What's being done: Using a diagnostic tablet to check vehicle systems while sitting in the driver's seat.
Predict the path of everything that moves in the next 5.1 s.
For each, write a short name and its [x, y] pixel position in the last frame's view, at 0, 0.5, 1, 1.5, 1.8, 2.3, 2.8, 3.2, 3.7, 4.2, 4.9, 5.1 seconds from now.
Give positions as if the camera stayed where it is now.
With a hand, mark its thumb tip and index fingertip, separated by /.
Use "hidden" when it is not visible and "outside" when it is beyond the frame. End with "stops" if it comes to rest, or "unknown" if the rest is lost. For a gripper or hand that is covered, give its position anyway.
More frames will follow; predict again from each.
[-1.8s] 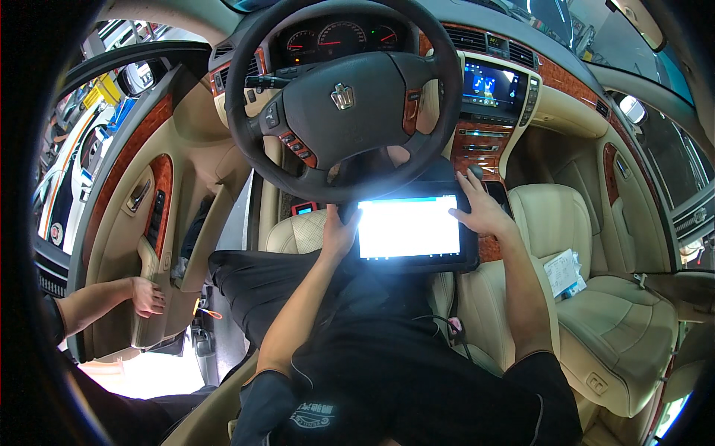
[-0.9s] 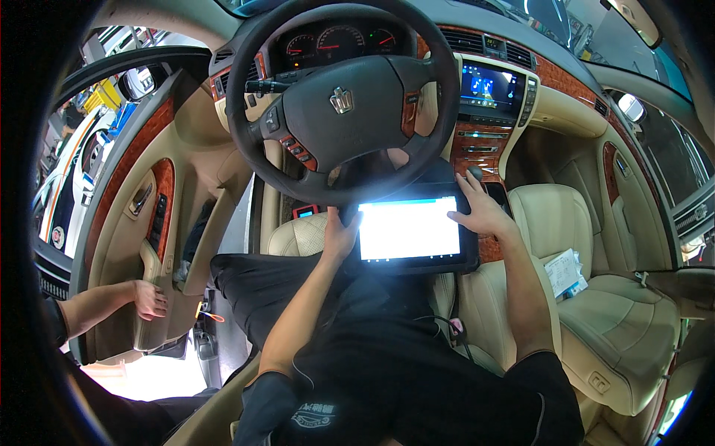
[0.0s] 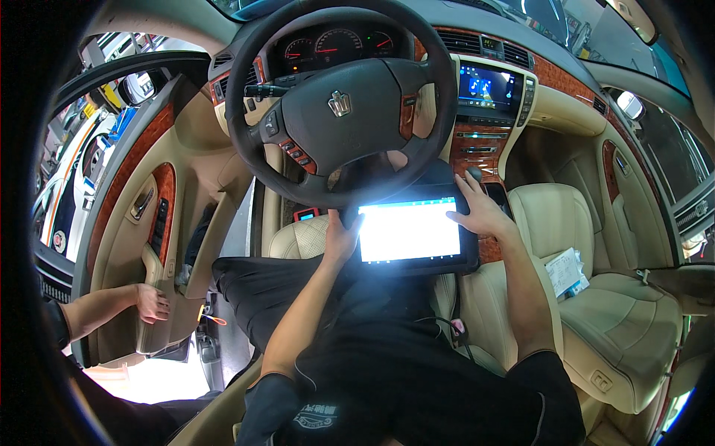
left hand: [361, 217]/[341, 198] [363, 217]/[341, 196] [362, 218]/[340, 196] [356, 220]/[340, 207] [332, 216]/[343, 217] [330, 214]/[349, 220] [329, 215]/[347, 222] [329, 215]/[345, 223] [300, 213]/[316, 217] [314, 219]/[323, 220] stops
right hand: [451, 217]/[463, 176] [458, 225]/[476, 177] [456, 256]/[469, 197] [457, 260]/[470, 205] [456, 256]/[469, 203] [454, 257]/[469, 205] [454, 259]/[467, 205] [458, 251]/[470, 204] [460, 217]/[478, 191] [474, 205]/[468, 196] stops

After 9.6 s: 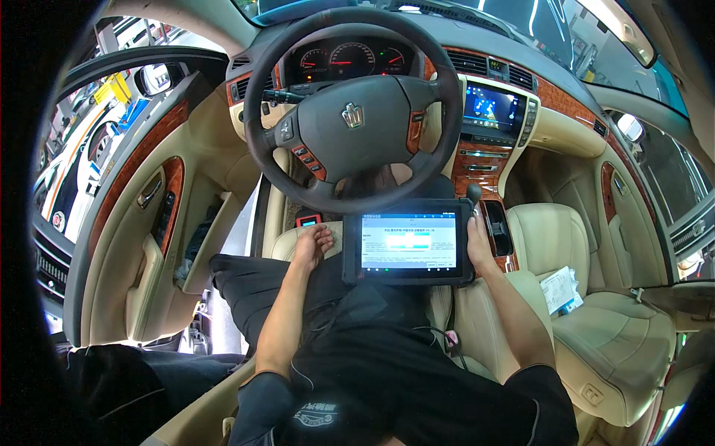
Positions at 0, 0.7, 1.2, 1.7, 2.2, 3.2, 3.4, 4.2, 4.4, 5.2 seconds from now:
left hand: [317, 226]/[325, 227] [318, 227]/[325, 227] [317, 227]/[324, 227] [317, 227]/[325, 227] [316, 226]/[325, 227] [317, 226]/[325, 226] [315, 228]/[321, 228] [434, 398]/[441, 386] [422, 395]/[428, 375] [442, 368]/[451, 347]

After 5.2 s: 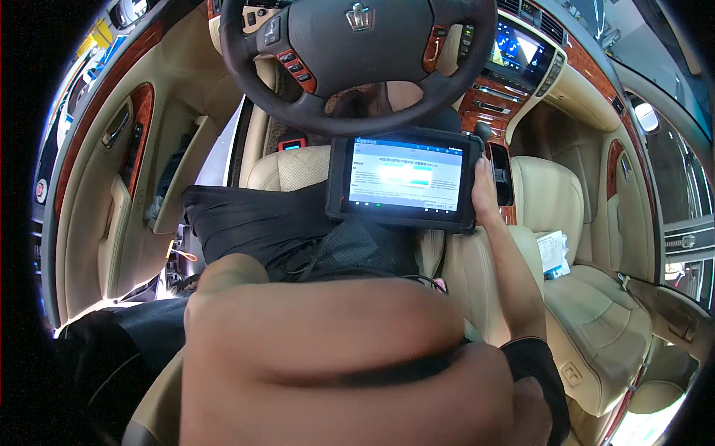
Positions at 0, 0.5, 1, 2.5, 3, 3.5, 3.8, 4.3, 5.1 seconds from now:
left hand: [477, 371]/[496, 347] [336, 243]/[357, 227] [265, 154]/[271, 155] stops

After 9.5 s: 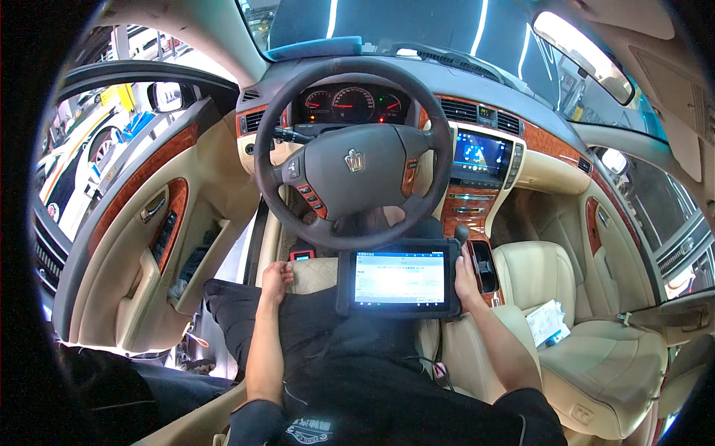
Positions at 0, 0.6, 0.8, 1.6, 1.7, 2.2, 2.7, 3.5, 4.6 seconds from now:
left hand: [282, 264]/[286, 264] [282, 263]/[286, 264] [281, 262]/[286, 264] [281, 262]/[286, 263] [280, 262]/[285, 263] [301, 263]/[304, 263] [361, 261]/[341, 241] [314, 267]/[323, 270] [316, 268]/[324, 270]

